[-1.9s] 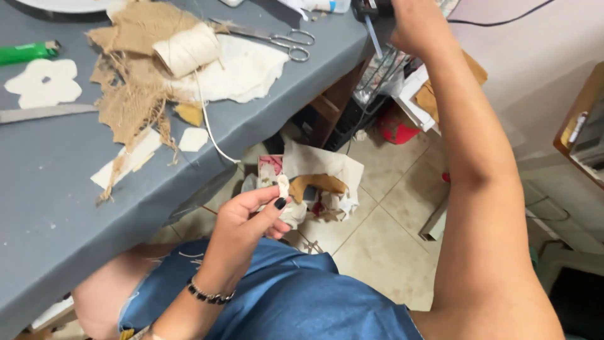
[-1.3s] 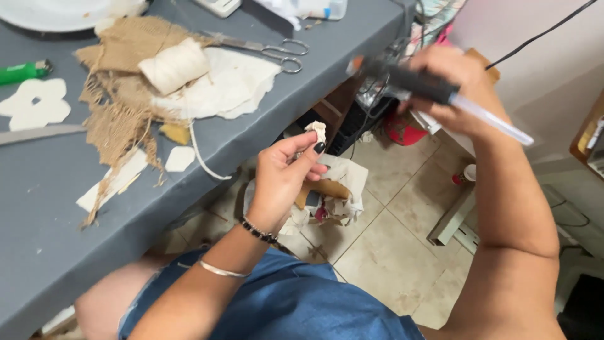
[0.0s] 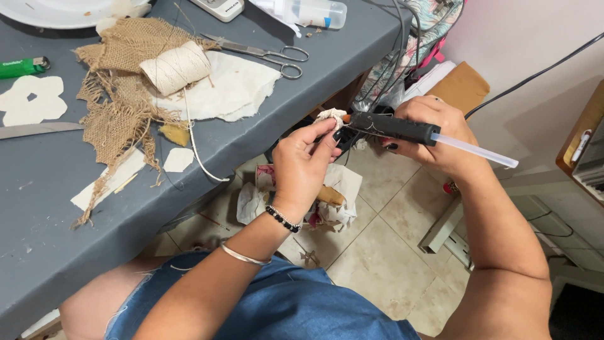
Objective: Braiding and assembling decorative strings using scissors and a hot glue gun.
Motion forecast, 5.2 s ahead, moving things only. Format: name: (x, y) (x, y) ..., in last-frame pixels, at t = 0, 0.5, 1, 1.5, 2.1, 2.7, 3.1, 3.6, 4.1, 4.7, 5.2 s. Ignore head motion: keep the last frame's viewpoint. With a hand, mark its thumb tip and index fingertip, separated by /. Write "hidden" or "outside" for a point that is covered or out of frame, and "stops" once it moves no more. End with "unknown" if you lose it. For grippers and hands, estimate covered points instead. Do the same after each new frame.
black hot glue gun: (394, 128) (411, 91) hidden hidden hidden hidden hidden hidden hidden hidden hidden
white braided cord: (332, 119) (327, 128) (278, 214) (193, 316) (164, 328) (169, 328) (176, 326) (181, 321) (183, 324) (187, 325) (183, 322)
left hand: (331, 135)/(332, 121) (325, 146)/(326, 131) (271, 236)/(280, 220) (174, 338)/(190, 323) outside/(145, 339) outside/(149, 338) outside outside/(159, 334) outside/(161, 334) outside/(167, 335) outside/(163, 339)
right hand: (382, 143)/(396, 130) (405, 109)/(412, 96) unknown

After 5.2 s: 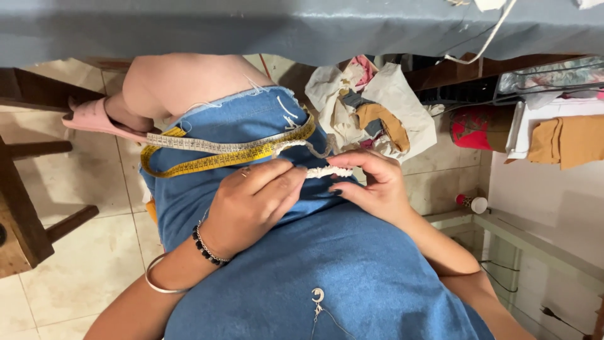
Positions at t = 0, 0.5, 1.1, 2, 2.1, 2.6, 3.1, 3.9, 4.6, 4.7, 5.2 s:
white braided cord: (323, 171) (340, 175) (333, 144) (315, 133) (310, 130) (310, 127) (328, 184) (328, 177) (327, 169) (325, 167) (323, 160)
small wooden stick: hidden outside outside (414, 8) (414, 13) (432, 54) (333, 176) (333, 172) (340, 168) (333, 170) (345, 153)
left hand: (300, 180)/(302, 174) (314, 182)/(320, 174) (310, 164)/(315, 160) (299, 151)/(303, 143) (295, 150)/(301, 143) (295, 143)/(298, 145) (301, 181)/(314, 177) (299, 172)/(312, 171) (304, 170)/(310, 163) (304, 168)/(308, 160) (298, 164)/(303, 154)
right hand: (329, 185)/(331, 161) (338, 179)/(340, 170) (510, 64)/(506, 79) (426, 2)/outside (434, 2)/outside (444, 56)/(453, 78) (343, 174)/(341, 163) (344, 166)/(340, 162) (356, 176)/(349, 166) (351, 174)/(345, 165) (354, 157)/(355, 149)

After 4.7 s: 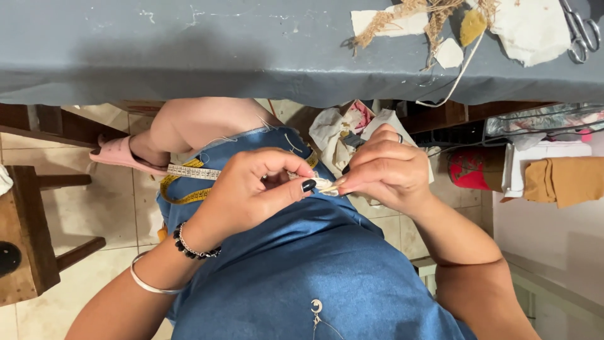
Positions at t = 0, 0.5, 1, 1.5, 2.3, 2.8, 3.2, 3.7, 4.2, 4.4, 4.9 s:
white braided cord: (324, 186) (321, 180) (322, 180) (314, 175) (302, 197) (306, 197) (305, 194) (308, 191) (310, 187) (310, 185) (294, 183)
small wooden stick: (330, 189) (340, 177) (338, 176) (360, 156) (454, 50) (455, 57) (468, 49) (468, 41) hidden hidden hidden
small white fabric scrap: (448, 54) (448, 54) (448, 54) (448, 54) (448, 49) (451, 45) (457, 57) (466, 52) (469, 61) stops
left hand: (305, 187)/(309, 180) (301, 183)/(305, 176) (304, 181)/(307, 175) (293, 182)/(297, 176) (279, 202)/(283, 197) (284, 203)/(289, 199) (284, 201)/(288, 198) (287, 195)/(292, 191) (286, 193)/(292, 187) (288, 192)/(293, 184) (269, 185)/(275, 180)
right hand: (344, 190)/(340, 183) (347, 177)/(349, 171) (345, 173)/(345, 167) (377, 150)/(372, 149) (463, 58)/(464, 53) (462, 54)/(472, 53) (493, 44)/(485, 41) (502, 55)/(471, 42) (524, 27)/(524, 33) (532, 11)/(533, 37) outside

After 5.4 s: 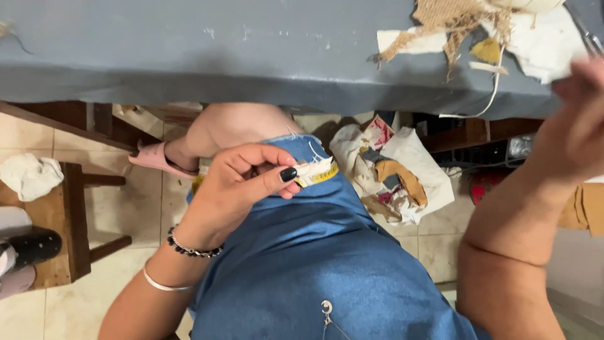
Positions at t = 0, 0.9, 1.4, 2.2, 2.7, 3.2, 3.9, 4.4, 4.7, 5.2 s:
white braided cord: (314, 170) (281, 168) (284, 162) (290, 166) (281, 164) (288, 161) (290, 158) (293, 157) (304, 151) (301, 149)
left hand: (288, 173)/(293, 165) (250, 193)/(260, 171) (260, 179)/(264, 173) (271, 159)/(269, 147) (252, 162)/(257, 154) (275, 158)/(276, 156) (275, 160)/(286, 156) (277, 170)/(286, 155) (276, 168)/(286, 159) (266, 167)/(274, 157)

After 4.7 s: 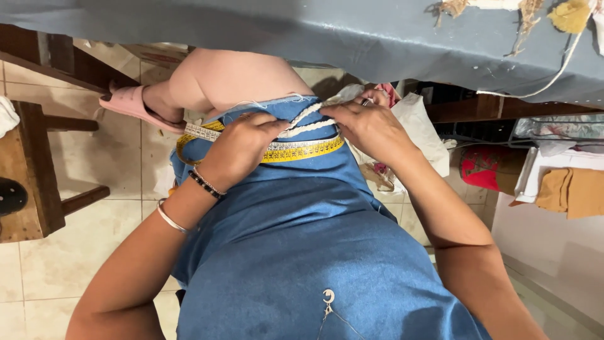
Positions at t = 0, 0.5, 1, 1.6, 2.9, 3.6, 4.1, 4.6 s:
white braided cord: (308, 121) (305, 118) (282, 122) (281, 123) (284, 126) (283, 123) (285, 128) (288, 126)
left hand: (274, 137)/(287, 127) (263, 136)/(273, 125) (233, 134)/(237, 118) (226, 133)/(228, 119) (231, 138)/(224, 124) (231, 136)/(227, 120) (217, 127)/(221, 128) (212, 126)/(220, 130)
right hand: (341, 122)/(323, 110) (340, 106)/(334, 99) (333, 107)/(335, 86) (338, 114)/(339, 99) (348, 111)/(350, 102) (347, 114)/(347, 98) (352, 117)/(351, 103) (363, 106)/(353, 97)

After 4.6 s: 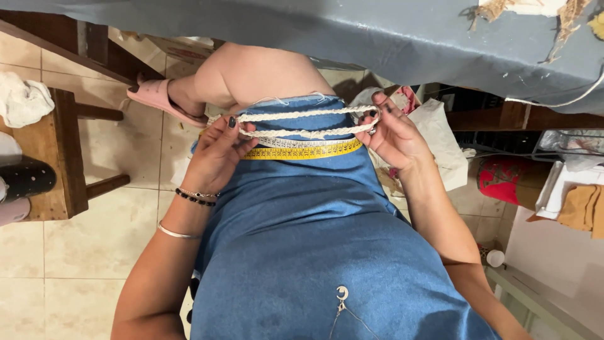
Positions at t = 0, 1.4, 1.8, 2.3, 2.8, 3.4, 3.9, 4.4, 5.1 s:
white braided cord: (308, 124) (303, 121) (304, 120) (303, 120) (322, 117) (308, 120) (299, 121) (281, 122) (299, 120)
left hand: (235, 121)/(242, 125) (239, 127)/(232, 109) (245, 140)/(237, 117) (240, 133)/(237, 124) (296, 133)/(299, 126) (291, 137)/(296, 132) (272, 138)/(272, 128) (253, 136)/(250, 112) (279, 125)/(286, 110)
right hand: (384, 108)/(374, 99) (377, 111)/(379, 106) (381, 115)/(381, 103) (370, 118)/(378, 101) (366, 111)/(371, 98) (319, 141)/(318, 120) (327, 132)/(326, 113) (313, 125)/(307, 114) (317, 121)/(311, 112)

